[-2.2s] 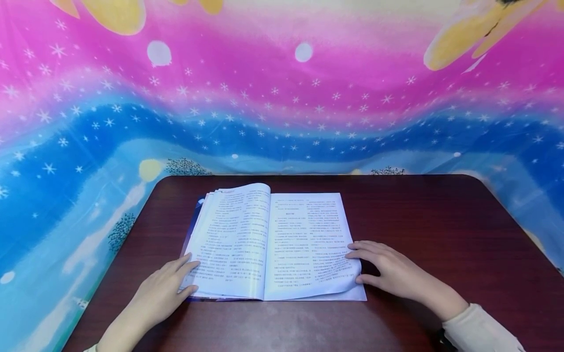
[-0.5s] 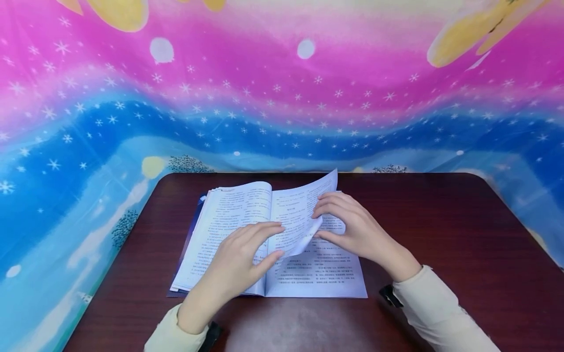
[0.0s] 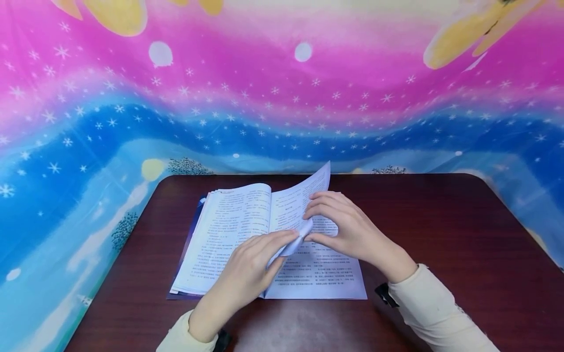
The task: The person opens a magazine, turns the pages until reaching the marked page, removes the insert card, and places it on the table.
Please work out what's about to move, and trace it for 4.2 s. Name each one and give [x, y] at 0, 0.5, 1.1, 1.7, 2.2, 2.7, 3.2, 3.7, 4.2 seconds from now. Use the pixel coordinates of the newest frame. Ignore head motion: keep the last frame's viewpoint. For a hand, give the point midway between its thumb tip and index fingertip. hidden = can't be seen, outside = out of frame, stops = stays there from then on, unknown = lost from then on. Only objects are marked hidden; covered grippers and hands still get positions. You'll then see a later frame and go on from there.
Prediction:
left hand: [295, 247] [271, 241] [226, 242] [205, 250] [199, 257] [200, 263] [201, 271] stops
right hand: [307, 230] [311, 228] [337, 248] [349, 265] [354, 273] [357, 278] [356, 278] [353, 271] [349, 259]

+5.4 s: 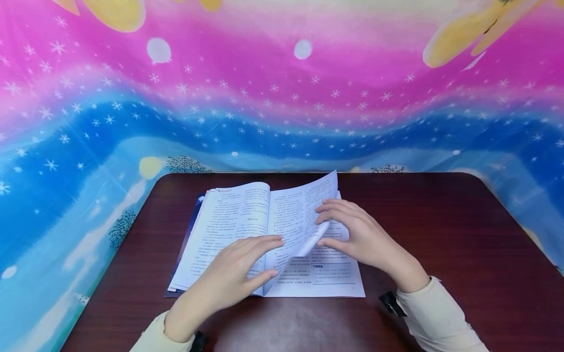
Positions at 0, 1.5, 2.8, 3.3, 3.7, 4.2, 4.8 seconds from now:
left hand: [285, 258] [278, 247] [211, 254] [201, 262] [195, 267] [195, 272] [195, 274]
right hand: [320, 236] [324, 231] [349, 259] [357, 269] [357, 274] [355, 273] [353, 270]

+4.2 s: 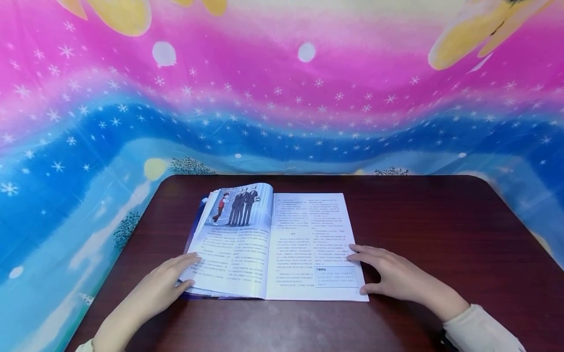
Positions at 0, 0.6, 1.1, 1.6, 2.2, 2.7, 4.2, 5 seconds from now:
left hand: [198, 273] [199, 275] [198, 275] [210, 262] [262, 248] [298, 249] [288, 236] [285, 239]
right hand: [359, 277] [357, 273] [350, 260] [344, 248] [331, 237] [319, 233] [334, 225] [344, 269]

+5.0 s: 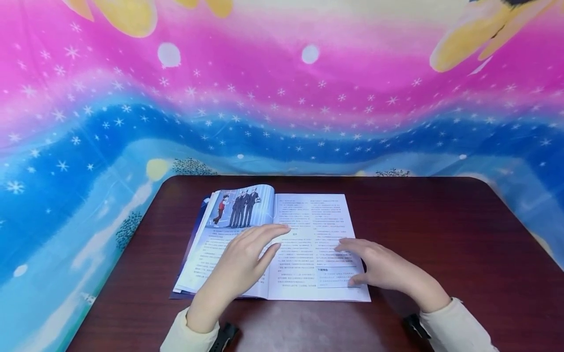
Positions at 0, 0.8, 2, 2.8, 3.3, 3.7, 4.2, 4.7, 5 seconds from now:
left hand: [288, 239] [290, 248] [323, 254] [306, 249] [272, 244] [241, 249] [214, 262] [204, 268] [204, 273]
right hand: [346, 269] [349, 269] [334, 241] [343, 230] [355, 244] [365, 252] [371, 265] [370, 276] [367, 280]

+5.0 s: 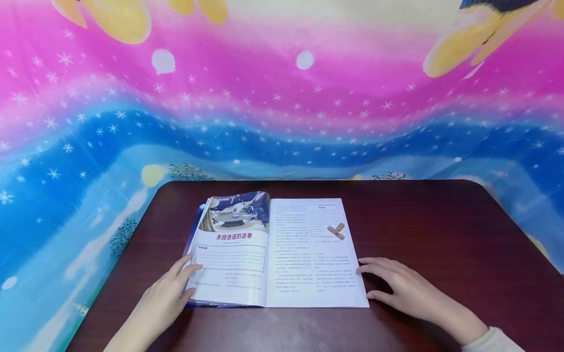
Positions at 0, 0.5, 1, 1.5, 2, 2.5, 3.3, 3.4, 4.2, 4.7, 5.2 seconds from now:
left hand: [200, 280] [194, 286] [197, 285] [197, 285] [209, 278] [238, 270] [303, 266] [309, 266] [310, 260] [287, 256] [249, 255]
right hand: [365, 285] [363, 286] [360, 285] [356, 276] [350, 265] [346, 258] [332, 248] [329, 247] [321, 245] [324, 243] [334, 265]

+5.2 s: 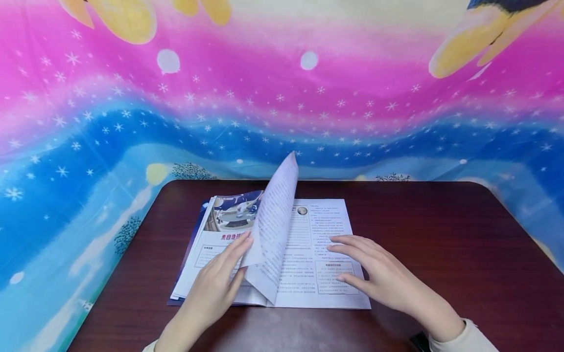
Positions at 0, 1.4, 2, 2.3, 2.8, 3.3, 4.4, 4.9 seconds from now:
left hand: [251, 255] [203, 271] [201, 283] [200, 284] [199, 285] [197, 286] [263, 265] [299, 263]
right hand: [336, 266] [360, 285] [358, 286] [358, 287] [356, 279] [350, 267] [327, 249] [313, 249]

